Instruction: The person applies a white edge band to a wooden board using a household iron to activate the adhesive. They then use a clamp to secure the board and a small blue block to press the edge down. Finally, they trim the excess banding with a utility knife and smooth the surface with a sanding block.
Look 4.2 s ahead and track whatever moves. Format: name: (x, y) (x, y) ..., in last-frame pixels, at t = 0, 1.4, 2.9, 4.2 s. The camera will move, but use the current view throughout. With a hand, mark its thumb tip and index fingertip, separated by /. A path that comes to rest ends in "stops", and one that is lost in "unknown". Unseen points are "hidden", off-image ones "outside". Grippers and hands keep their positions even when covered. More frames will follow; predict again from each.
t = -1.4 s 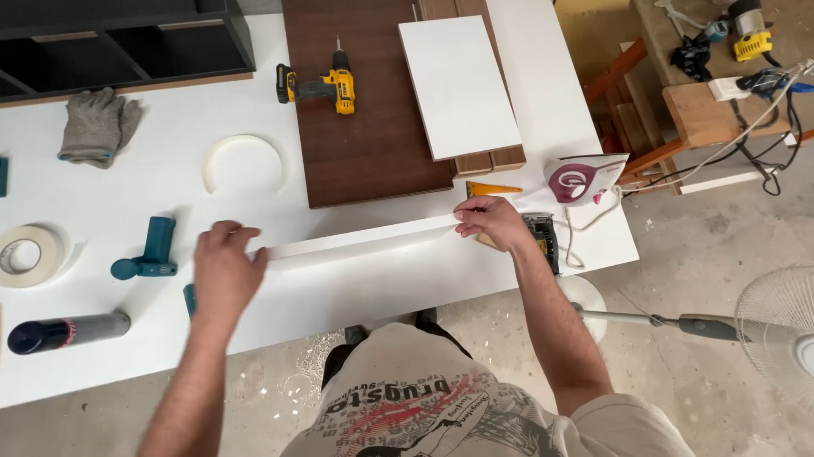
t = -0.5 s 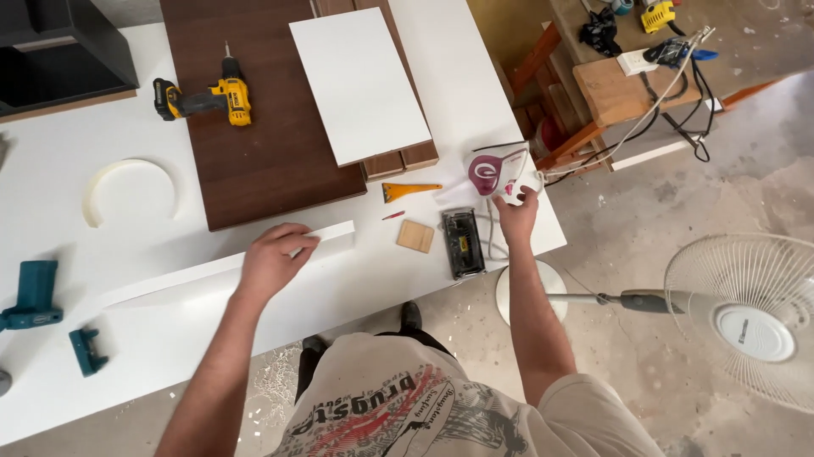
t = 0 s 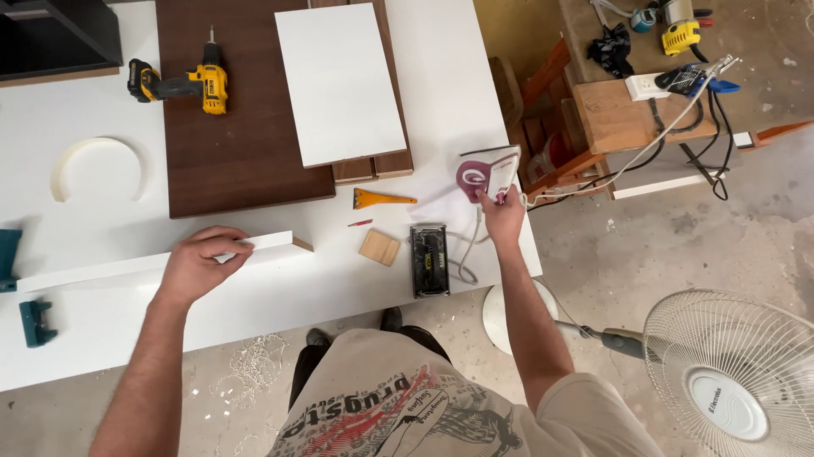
white and purple clothes iron: (488, 175) (466, 123) stops
white sheet of paper: (439, 204) (541, 175) (323, 226) (229, 252)
left hand: (244, 255)/(248, 251) (245, 257)/(244, 254) (248, 255)/(247, 251) (138, 282)/(135, 265)
right hand: (481, 195)/(499, 201) (593, 163)/(602, 161) (274, 249)/(265, 244) (181, 264)/(190, 269)

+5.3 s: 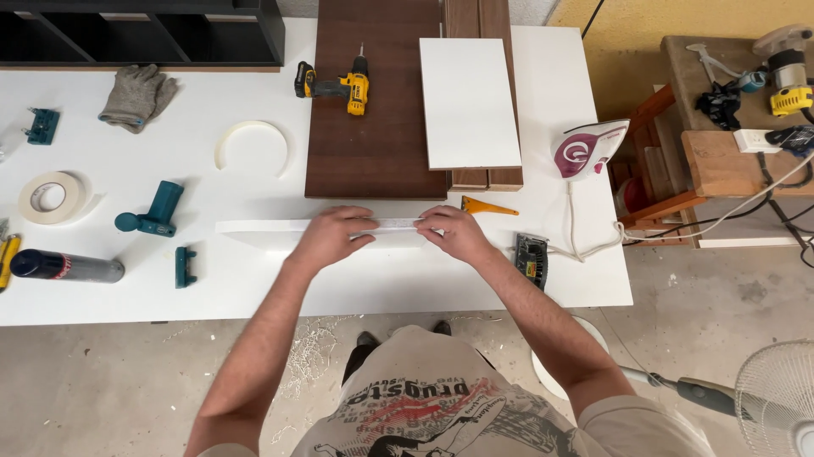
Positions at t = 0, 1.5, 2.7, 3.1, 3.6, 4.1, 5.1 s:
white and purple clothes iron: (588, 150) (639, 140) (459, 225) (447, 223) (436, 225) (422, 221) (342, 222)
white sheet of paper: (399, 227) (368, 228) (404, 224) (399, 223) (368, 224) (347, 221) (311, 220)
left hand: (369, 237)/(376, 228) (380, 229)/(381, 231) (383, 227)/(381, 229) (383, 227)/(380, 231) (338, 230)/(338, 227) (307, 227)/(311, 225) (296, 225)/(296, 222)
right hand: (420, 231)/(414, 228) (638, 162)/(653, 159) (450, 210)/(473, 202) (437, 213)/(463, 202) (422, 215)/(448, 203) (404, 210)/(432, 198) (324, 211)/(351, 203)

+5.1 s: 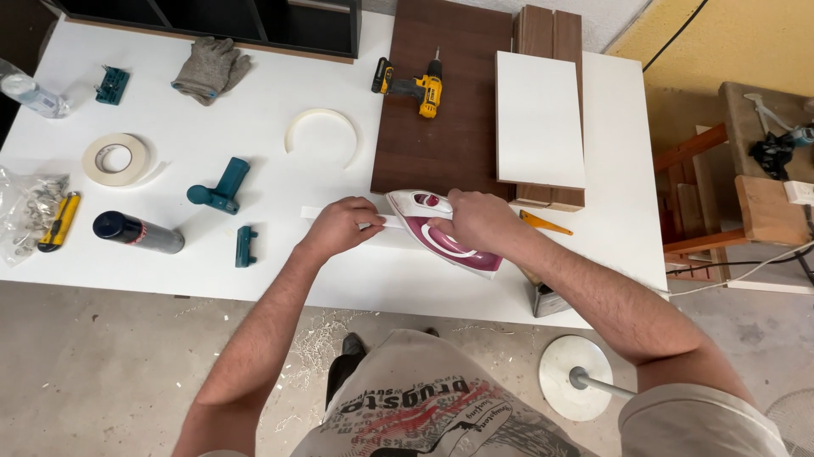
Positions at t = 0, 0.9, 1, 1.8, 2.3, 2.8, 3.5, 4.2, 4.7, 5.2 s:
white and purple clothes iron: (443, 232) (514, 244) (497, 240) (438, 232) (433, 232) (410, 227) (375, 223) (345, 220) (324, 219) (332, 219)
white sheet of paper: (396, 225) (429, 228) (417, 227) (385, 227) (384, 229) (363, 225) (329, 222) (306, 217) (296, 229) (301, 226)
left hand: (379, 227)/(380, 225) (378, 228)/(381, 225) (379, 227)/(381, 225) (368, 245)/(360, 237) (374, 231)/(369, 232) (348, 227)/(344, 229) (317, 223)/(315, 224) (296, 223)/(296, 222) (283, 230)/(293, 225) (289, 228)/(295, 232)
right hand: (436, 221)/(455, 215) (507, 232)/(525, 220) (489, 230)/(510, 222) (428, 218)/(448, 212) (422, 221)/(444, 213) (397, 214)/(419, 206) (358, 211)/(383, 201) (325, 205)/(351, 192) (303, 207)/(329, 193) (310, 209)/(337, 193)

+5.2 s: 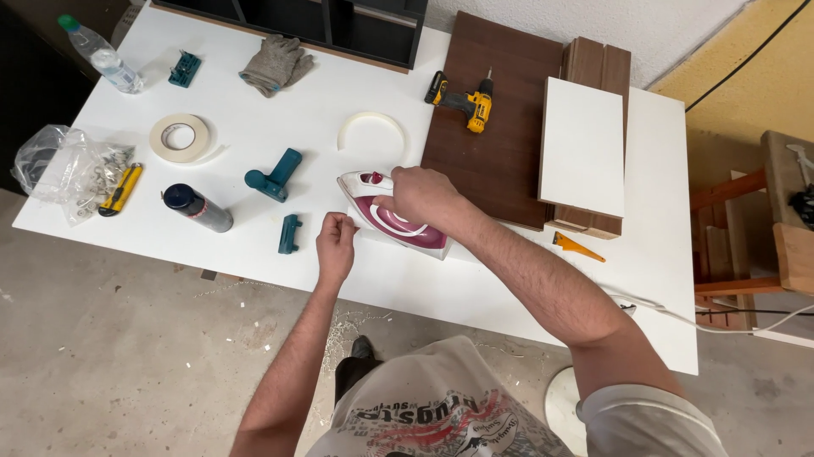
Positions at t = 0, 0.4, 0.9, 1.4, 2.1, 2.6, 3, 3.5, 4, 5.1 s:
white and purple clothes iron: (394, 213) (441, 223) (404, 217) (390, 212) (459, 228) (535, 245) (573, 255) (642, 243) (802, 259) (689, 270)
white sheet of paper: (357, 218) (381, 218) (353, 210) (353, 219) (411, 230) (480, 244) (509, 250) (554, 252) (679, 253) (621, 271)
left hand: (346, 218)/(350, 223) (345, 219)/(349, 224) (343, 219)/(349, 224) (336, 221)/(342, 224) (389, 229)/(391, 238) (456, 246)/(460, 253) (478, 251)/(480, 259) (517, 246)/(514, 252) (718, 228)/(710, 226) (603, 261)/(600, 268)
right hand: (378, 201)/(400, 190) (429, 210)/(450, 202) (388, 204)/(411, 193) (375, 199)/(394, 188) (447, 218)/(468, 210) (530, 239)/(547, 232) (568, 247)/(583, 242) (644, 238)/(658, 242) (795, 275)/outside (675, 282)/(691, 295)

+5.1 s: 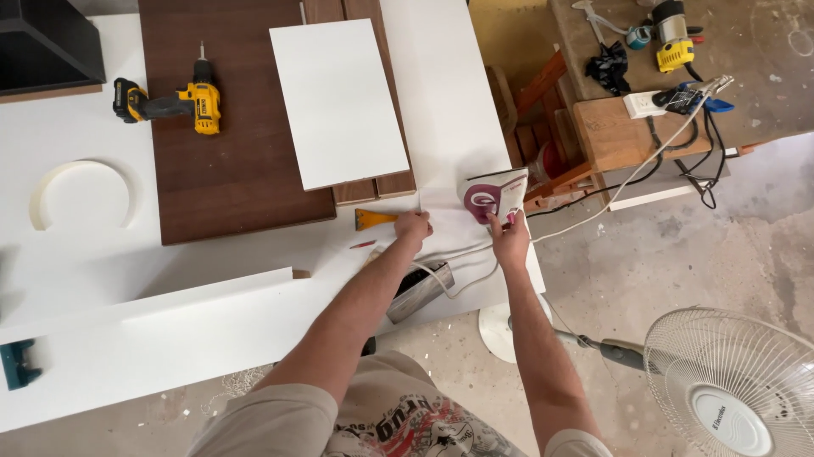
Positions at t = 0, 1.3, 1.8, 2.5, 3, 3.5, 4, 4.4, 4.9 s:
long white board with edge band: (172, 308) (150, 314) (150, 313) (116, 322) (152, 314) (125, 327) (138, 315) (148, 312) (125, 317)
small wooden block: hidden (341, 265) (283, 272) (107, 315) outside (62, 335) (243, 292) (277, 274) (149, 307)
left hand: (426, 214)/(428, 220) (62, 348)/(14, 316) (98, 332)/(72, 318) (94, 328)/(75, 319) (113, 312)/(105, 294) (97, 330)/(80, 320) (97, 324)/(77, 315) stops
right hand: (488, 214)/(508, 221) (334, 291)/(351, 246) (286, 297)/(280, 254) (121, 338)/(122, 292) outside (83, 350)/(83, 304) (251, 312)/(258, 268) (285, 299)/(285, 253) (171, 322)/(164, 278)

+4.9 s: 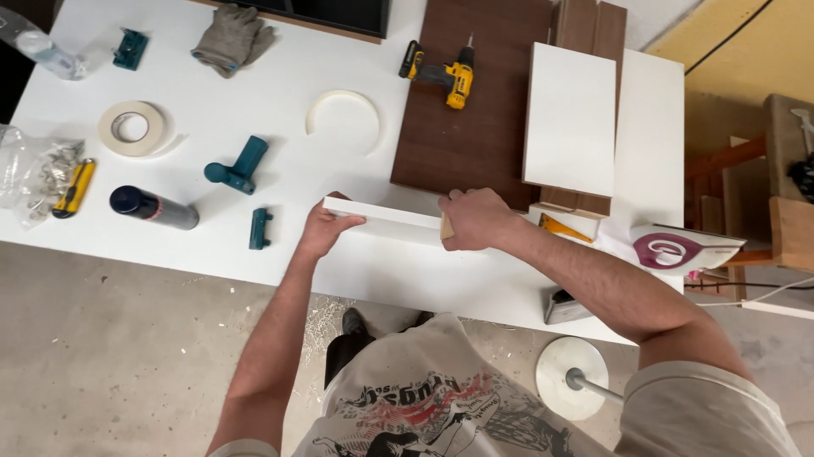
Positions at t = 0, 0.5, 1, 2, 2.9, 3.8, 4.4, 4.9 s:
small wooden block: (446, 226) (329, 207) (401, 225) (497, 270) (493, 283) stops
teal edge band end cutter with round knob: (238, 168) (238, 168) (238, 168) (238, 168) (228, 206) (324, 216) stops
left hand: (365, 223)/(352, 212) (365, 221)/(359, 207) (364, 226)/(352, 213) (337, 226)/(326, 197) (226, 216)/(219, 221) (321, 224)/(310, 212) (316, 185)/(315, 197) (336, 204)/(319, 201)
right hand: (449, 245)/(444, 208) (329, 231)/(337, 191) (403, 242)/(404, 207) (482, 284)/(503, 256) (393, 290)/(395, 280) (334, 246)/(347, 202) (340, 227)/(350, 214) (323, 233)/(348, 213)

